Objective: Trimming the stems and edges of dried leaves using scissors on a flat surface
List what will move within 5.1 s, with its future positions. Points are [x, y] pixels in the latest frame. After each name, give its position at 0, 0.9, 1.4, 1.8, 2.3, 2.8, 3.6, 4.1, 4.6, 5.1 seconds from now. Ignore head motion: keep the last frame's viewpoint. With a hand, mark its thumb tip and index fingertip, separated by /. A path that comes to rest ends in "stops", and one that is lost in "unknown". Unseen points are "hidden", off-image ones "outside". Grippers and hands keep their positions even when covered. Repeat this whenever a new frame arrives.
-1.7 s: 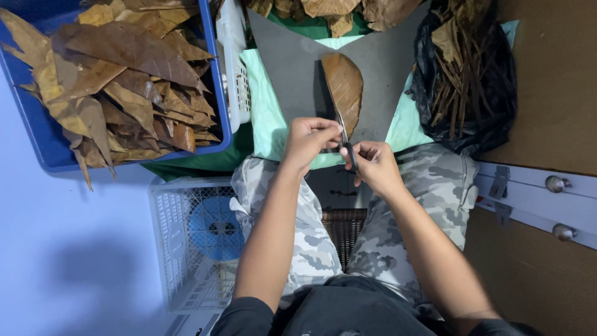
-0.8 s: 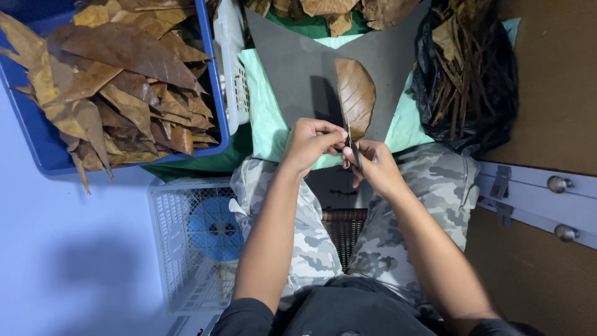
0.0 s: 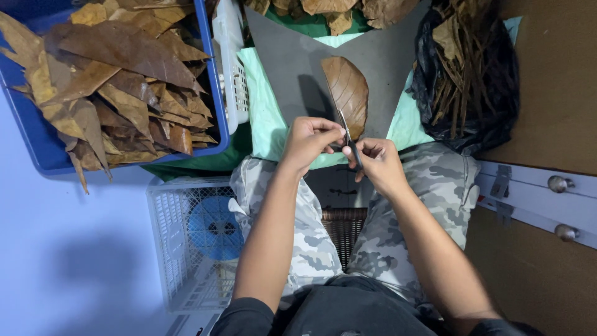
brown dried half leaf: [347, 93] [358, 97] [355, 96] [350, 96] [351, 95] [356, 102] [353, 101] [351, 104] [353, 111] [350, 116]
left hand: [342, 134]/[344, 128] [342, 131]/[345, 128] [341, 130]/[344, 128] [340, 130]/[342, 127] [340, 119]/[339, 114] [344, 128]/[344, 122] [344, 127]/[345, 122] [340, 123]/[340, 120] [343, 131]/[342, 126] [342, 138]/[342, 132]

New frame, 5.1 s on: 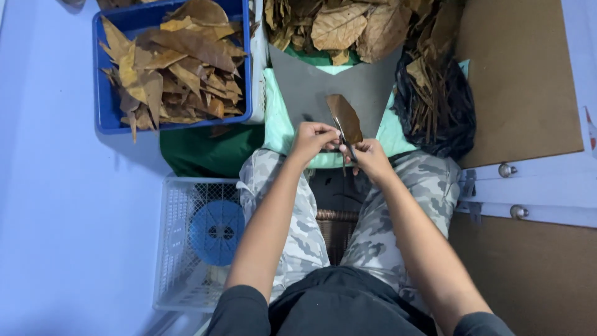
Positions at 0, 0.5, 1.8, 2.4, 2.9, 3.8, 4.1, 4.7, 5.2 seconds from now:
black-handled scissors: [346, 143] [343, 129] stops
brown dried half leaf: [345, 118] [345, 105] [345, 98] [344, 98] [350, 101] [348, 99] [348, 98] [350, 101] [336, 98]
left hand: [338, 134]/[338, 131] [338, 118]/[335, 114] [336, 110]/[337, 112] [333, 104]/[332, 101] [337, 108]/[335, 104] [336, 107]/[334, 103] [336, 107]/[334, 104] [337, 108]/[337, 106] [335, 104]/[334, 101]
right hand: [338, 147]/[345, 155] [343, 137]/[345, 147] [336, 128]/[344, 136] [338, 131]/[345, 136] [334, 127]/[340, 137] [337, 130]/[344, 137] [337, 131]/[345, 137] [338, 133]/[349, 140] [331, 128]/[337, 136]

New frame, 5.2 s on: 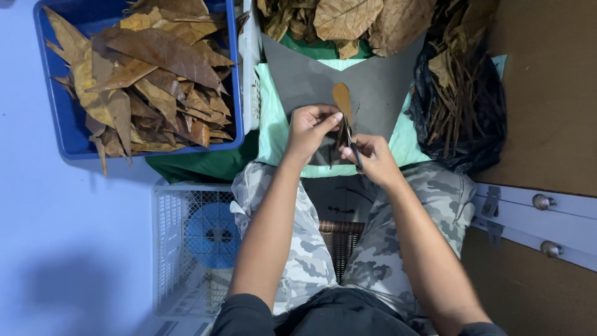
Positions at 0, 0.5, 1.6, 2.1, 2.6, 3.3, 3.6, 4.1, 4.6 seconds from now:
brown dried half leaf: [343, 107] [342, 105] [353, 105] [354, 105] [357, 106] [358, 106] [357, 105] [358, 106] [360, 109]

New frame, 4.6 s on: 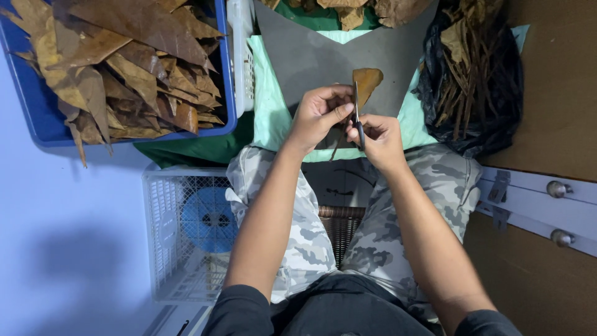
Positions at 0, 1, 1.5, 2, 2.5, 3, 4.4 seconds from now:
brown dried half leaf: [364, 89] [364, 91] [364, 91] [357, 91] [353, 94] [351, 102] [361, 84]
left hand: [352, 103]/[354, 92] [356, 106]/[358, 94] [356, 106]/[357, 94] [350, 96]/[348, 91] [347, 95]/[347, 95] [347, 101]/[346, 104] [343, 95]/[343, 95]
right hand: [343, 129]/[349, 134] [348, 129]/[354, 134] [346, 127]/[353, 135] [340, 128]/[351, 136] [341, 132]/[350, 137] [345, 136]/[358, 141] [349, 118]/[355, 125]

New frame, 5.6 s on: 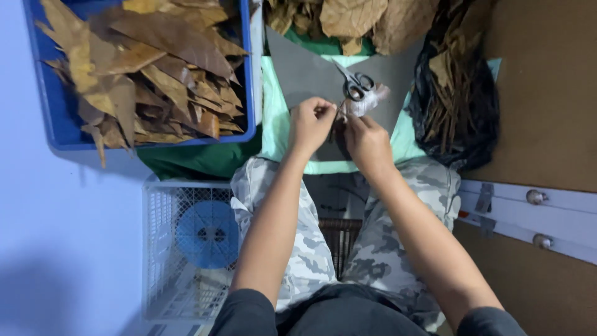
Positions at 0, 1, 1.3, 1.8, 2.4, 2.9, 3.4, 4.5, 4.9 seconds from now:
brown dried half leaf: [359, 110] [365, 107] [369, 105] [291, 87] [124, 49] [122, 58] stops
left hand: [333, 107]/[333, 107] [339, 131]/[339, 123] [338, 125]/[343, 121] [335, 127]/[330, 98] [346, 123]/[340, 97] [349, 133]/[337, 95] [354, 133]/[343, 93] [346, 107]/[349, 114] [336, 116]/[330, 113]
right hand: [350, 125]/[347, 115] [345, 147]/[343, 112] [348, 126]/[346, 107] [316, 67]/[301, 33] [122, 85]/[42, 78] outside outside [347, 131]/[339, 110] [351, 118]/[354, 104]

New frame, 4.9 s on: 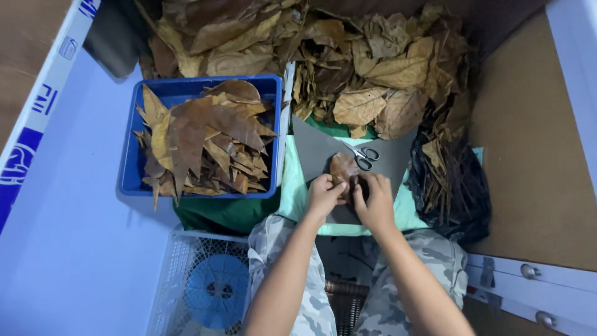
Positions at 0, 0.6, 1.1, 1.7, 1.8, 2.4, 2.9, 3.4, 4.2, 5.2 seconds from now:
black-handled scissors: [360, 154] [370, 162] [367, 197] [359, 219] [359, 219] [357, 217] [384, 203] [381, 202] [367, 206] [364, 209]
small glossy oval brown leaf: [343, 173] [343, 175] [347, 176] [349, 173] [350, 172] [350, 170] [342, 172] [341, 174] [336, 181] [340, 185]
left hand: [345, 184]/[340, 181] [337, 187]/[338, 181] [346, 195]/[343, 177] [349, 201]/[343, 173] [348, 203]/[344, 172] [350, 200]/[343, 170] [342, 188]/[337, 173] [356, 200]/[358, 189] [358, 184]/[355, 177] [358, 189]/[353, 178]
right hand: [357, 187]/[360, 175] [368, 174]/[379, 166] [363, 211]/[375, 211] [356, 219]/[354, 234] [356, 218]/[355, 233] [355, 215]/[355, 231] [379, 206]/[388, 208] [380, 207]/[383, 210] [370, 213]/[373, 216] [361, 212]/[360, 216]

